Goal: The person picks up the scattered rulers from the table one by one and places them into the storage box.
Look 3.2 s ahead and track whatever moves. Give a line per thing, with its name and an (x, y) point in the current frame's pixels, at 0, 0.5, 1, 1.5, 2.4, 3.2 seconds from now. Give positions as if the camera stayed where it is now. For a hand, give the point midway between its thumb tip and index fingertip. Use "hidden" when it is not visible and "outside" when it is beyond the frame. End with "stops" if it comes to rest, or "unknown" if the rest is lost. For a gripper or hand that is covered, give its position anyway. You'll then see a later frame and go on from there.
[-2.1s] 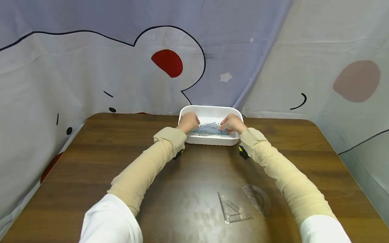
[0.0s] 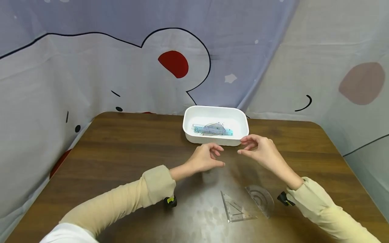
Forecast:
clear triangular set square: (235, 210) (235, 210) (235, 210) (235, 211) (237, 213) (235, 197)
left hand: (221, 157) (224, 178) (225, 194) (224, 195) (225, 200) (225, 181)
right hand: (237, 146) (237, 172) (243, 208) (244, 215) (245, 216) (243, 199)

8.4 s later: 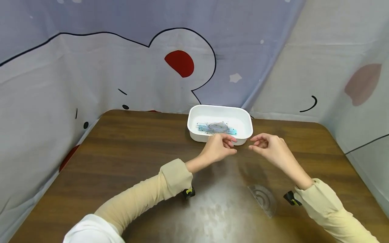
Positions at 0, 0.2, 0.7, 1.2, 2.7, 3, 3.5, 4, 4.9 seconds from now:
left hand: (234, 147) (238, 153) (247, 172) (248, 181) (252, 189) stops
right hand: (247, 144) (251, 153) (255, 175) (260, 193) (260, 197) (262, 195) (261, 195) (266, 191) (276, 195)

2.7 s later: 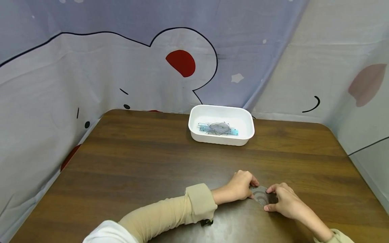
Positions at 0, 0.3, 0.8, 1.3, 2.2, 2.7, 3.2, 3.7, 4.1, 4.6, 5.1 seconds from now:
clear semicircular protractor: (263, 196) (262, 196) (263, 197) (265, 197) (267, 202) (266, 202) (263, 210) (258, 214) (255, 216) (253, 215) (254, 207)
left hand: (253, 190) (253, 191) (253, 192) (251, 193) (252, 191) (251, 194) (251, 196) (254, 201) (251, 209) (247, 211) (247, 205)
right hand: (261, 198) (263, 196) (263, 196) (268, 192) (278, 196) (279, 200) (256, 205) (262, 215) (258, 212) (254, 211) (254, 205)

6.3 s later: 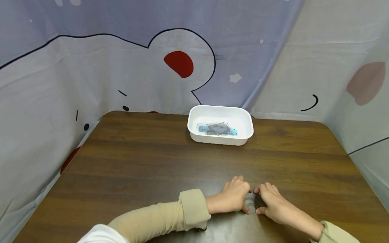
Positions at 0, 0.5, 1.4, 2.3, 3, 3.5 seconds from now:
clear semicircular protractor: (251, 202) (251, 202) (251, 201) (253, 196) (243, 150) (226, 122)
left hand: (247, 201) (247, 201) (248, 201) (245, 193) (235, 145) (220, 120)
right hand: (251, 202) (251, 201) (251, 201) (256, 197) (247, 151) (233, 125)

